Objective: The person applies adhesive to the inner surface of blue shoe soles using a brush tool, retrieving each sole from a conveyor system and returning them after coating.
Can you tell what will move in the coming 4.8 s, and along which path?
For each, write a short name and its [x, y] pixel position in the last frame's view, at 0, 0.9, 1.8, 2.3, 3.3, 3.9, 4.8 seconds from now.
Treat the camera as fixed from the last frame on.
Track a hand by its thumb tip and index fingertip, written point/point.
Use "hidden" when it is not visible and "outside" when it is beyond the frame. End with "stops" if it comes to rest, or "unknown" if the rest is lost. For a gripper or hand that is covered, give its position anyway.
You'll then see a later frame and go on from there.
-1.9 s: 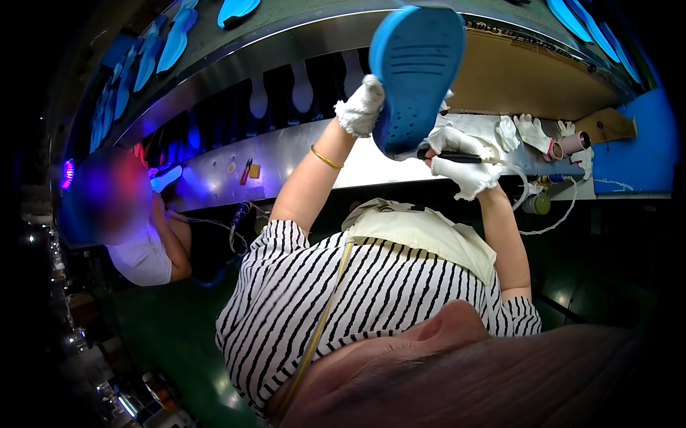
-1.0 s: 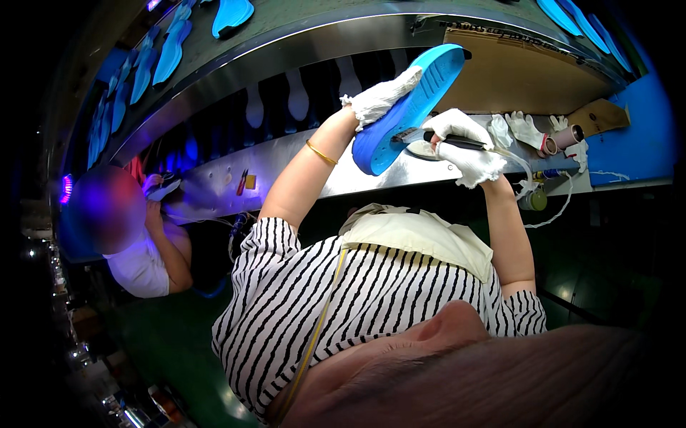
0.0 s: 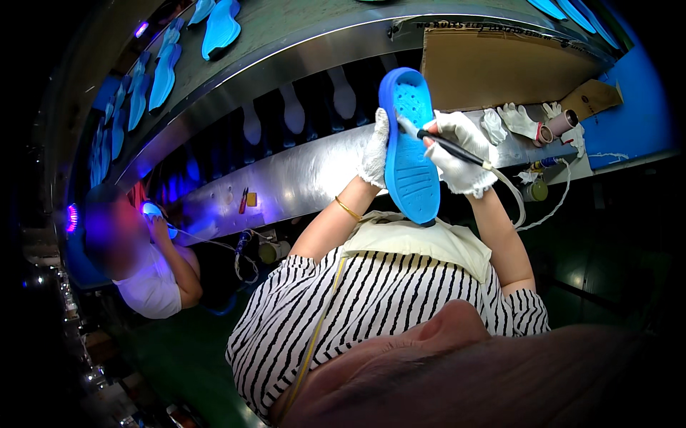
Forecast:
black adhesive brush with hose: [442, 143] [450, 144] [431, 159] [430, 182] [440, 150] [433, 163] [467, 100]
blue shoe sole: [409, 147] [390, 122] [377, 81] [390, 80] [427, 128] [405, 95] [406, 115]
left hand: [375, 109]/[421, 111] [334, 106]/[408, 96] [328, 85]/[394, 65] [339, 71]/[404, 67] [414, 88]/[428, 106] [367, 78]/[420, 86] [368, 98]/[416, 108]
right hand: [427, 145]/[432, 132] [437, 144]/[439, 135] [424, 162]/[425, 155] [419, 192]/[420, 183] [428, 160]/[425, 154] [418, 167]/[416, 156] [463, 104]/[464, 94]

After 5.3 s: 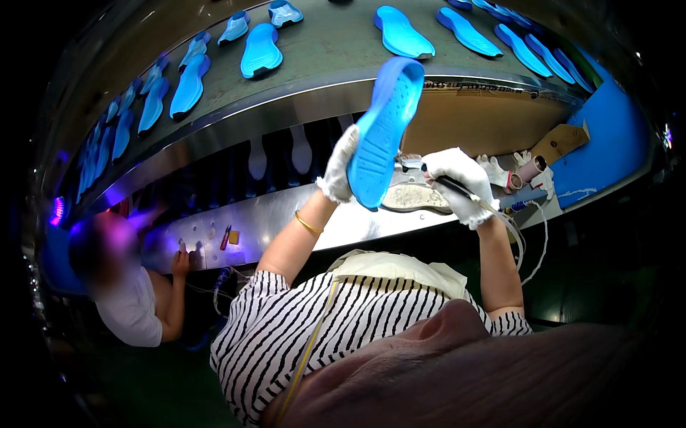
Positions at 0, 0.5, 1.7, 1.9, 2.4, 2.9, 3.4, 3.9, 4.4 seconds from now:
black adhesive brush with hose: [445, 180] [450, 183] [433, 185] [430, 182] [392, 172] [388, 197] [394, 222] [395, 208] [393, 208]
blue shoe sole: [385, 133] [341, 28] [344, 38] stops
blue shoe sole: [260, 51] [260, 51] [322, 216] [343, 215] [375, 201] [361, 203] [359, 200] [318, 163] [339, 143]
left hand: [351, 125]/[385, 123] [360, 64]/[369, 47] [280, 123]/[325, 130] [300, 167]/[357, 166] [330, 169]/[367, 157] [314, 161]/[365, 156] [322, 186]/[365, 184] [273, 173]/[341, 133] [295, 161]/[360, 124]
right hand: [439, 180]/[438, 172] [439, 185]/[438, 177] [424, 188]/[428, 176] [418, 187]/[422, 171] [381, 174]/[385, 156] [380, 206]/[380, 193] [387, 224]/[388, 217] [383, 219]/[387, 208] [387, 216]/[384, 207]

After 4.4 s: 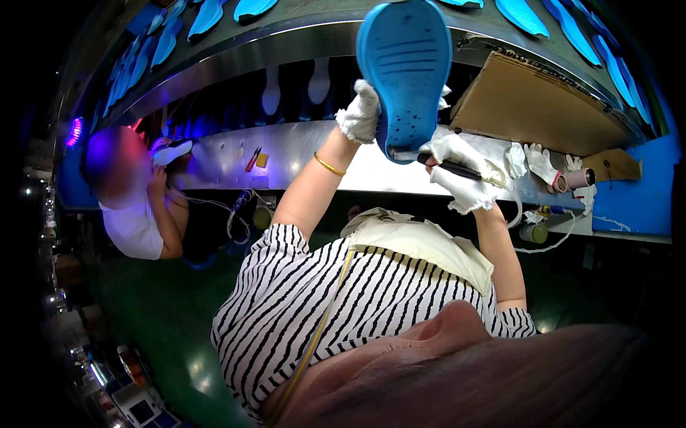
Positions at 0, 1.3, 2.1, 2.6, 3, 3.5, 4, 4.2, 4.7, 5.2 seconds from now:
black adhesive brush with hose: [442, 165] [448, 144] [439, 132] [425, 139] [423, 135] [428, 136] [417, 148] [424, 135] [427, 144] [429, 161]
blue shoe sole: [405, 81] [389, 93] [402, 152] [388, 134] [376, 118] [377, 79] [375, 62] [382, 61] [398, 59] [386, 47]
left hand: [352, 90]/[429, 68] [385, 61]/[401, 70] [374, 115]/[412, 111] [348, 103]/[399, 99] [323, 99]/[388, 86] [327, 95]/[394, 77] [320, 79]/[388, 60] [325, 74]/[394, 59] [341, 60]/[406, 58] [330, 50]/[394, 43]
right hand: [434, 171]/[433, 160] [444, 149]/[446, 142] [428, 130]/[432, 118] [415, 145]/[416, 133] [416, 138]/[417, 129] [417, 141]/[420, 133] [410, 153]/[410, 145] [417, 145]/[417, 136] [421, 147]/[422, 140] [424, 163]/[427, 157]

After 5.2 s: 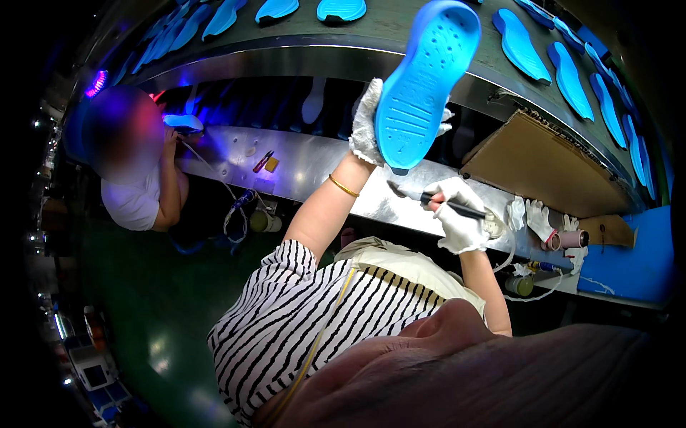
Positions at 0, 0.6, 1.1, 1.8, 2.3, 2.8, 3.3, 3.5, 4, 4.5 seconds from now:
black adhesive brush with hose: [439, 202] [464, 186] [461, 189] [482, 183] [496, 177] [522, 170] [544, 217] [522, 213] [481, 185] [475, 189]
blue shoe sole: [424, 86] [454, 103] [457, 147] [460, 156] [452, 158] [461, 157] [479, 18] [479, 25] stops
left hand: [374, 77]/[433, 83] [410, 76]/[459, 99] [446, 113]/[457, 133] [451, 122]/[467, 148] [430, 124]/[463, 143] [433, 132]/[457, 145] [450, 24]/[496, 40] [440, 117]/[459, 130] [368, 184]/[377, 198] [369, 186]/[376, 198]
right hand: [435, 203]/[438, 199] [454, 192]/[458, 182] [455, 195]/[455, 188] [470, 193]/[472, 183] [497, 175]/[500, 169] [512, 181]/[516, 174] [545, 224]/[552, 219] [522, 218]/[526, 209] [476, 188]/[481, 178] [472, 193]/[477, 183]

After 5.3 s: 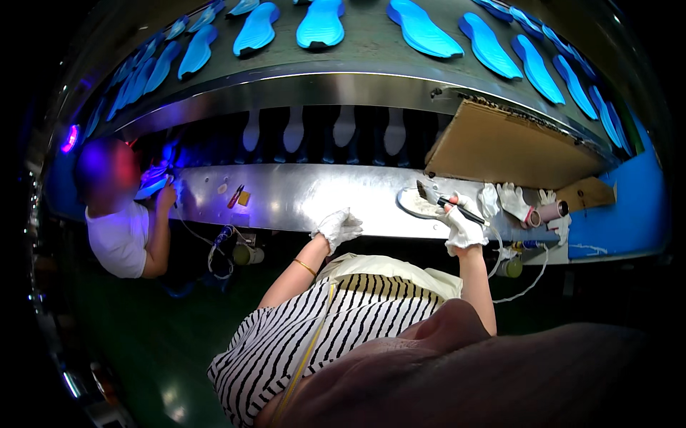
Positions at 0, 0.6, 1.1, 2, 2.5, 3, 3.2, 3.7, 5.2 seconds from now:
black adhesive brush with hose: [451, 207] [461, 212] [463, 207] [474, 207] [477, 214] [486, 221] [480, 211] [477, 210] [473, 211]
blue shoe sole: [320, 25] [320, 25] [320, 25] [320, 25] [320, 25] [320, 25] [320, 25] [320, 25] [360, 194]
left hand: [347, 208]/[353, 219] [356, 209]/[362, 220] [354, 206]/[361, 217] [373, 111]/[364, 76] [349, 19]/outside [372, 71]/[379, 56] [384, 118]/[396, 100] [352, 59]/[350, 31] [324, 140]/[378, 147]
right hand: [446, 208]/[451, 202] [455, 214]/[459, 208] [458, 209]/[462, 202] [466, 206]/[471, 200] [469, 211]/[475, 204] [476, 215]/[481, 209] [473, 211]/[478, 203] [469, 208]/[474, 201] [464, 208]/[468, 201]

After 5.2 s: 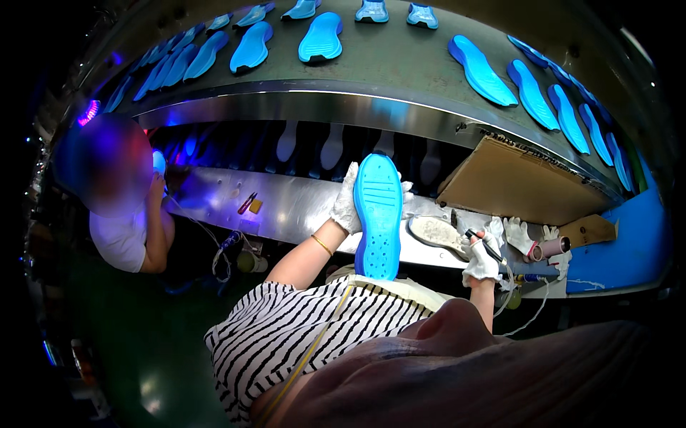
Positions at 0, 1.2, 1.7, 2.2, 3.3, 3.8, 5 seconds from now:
black adhesive brush with hose: [481, 243] [463, 202] [438, 223] [439, 233] [422, 236] [424, 223] [434, 223]
blue shoe sole: [378, 216] [416, 227] [414, 225] [400, 223] [366, 169] [388, 154] [398, 182]
left hand: [350, 161]/[400, 173] [387, 179]/[429, 183] [391, 173]/[426, 182] [379, 177]/[418, 191] [320, 168]/[397, 153] [344, 152]/[414, 143] [406, 147]/[415, 155]
right hand: [473, 239]/[477, 233] [451, 200]/[459, 190] [431, 219]/[440, 207] [426, 235]/[431, 229] [410, 238]/[415, 234] [414, 229]/[421, 223] [430, 227]/[432, 221]

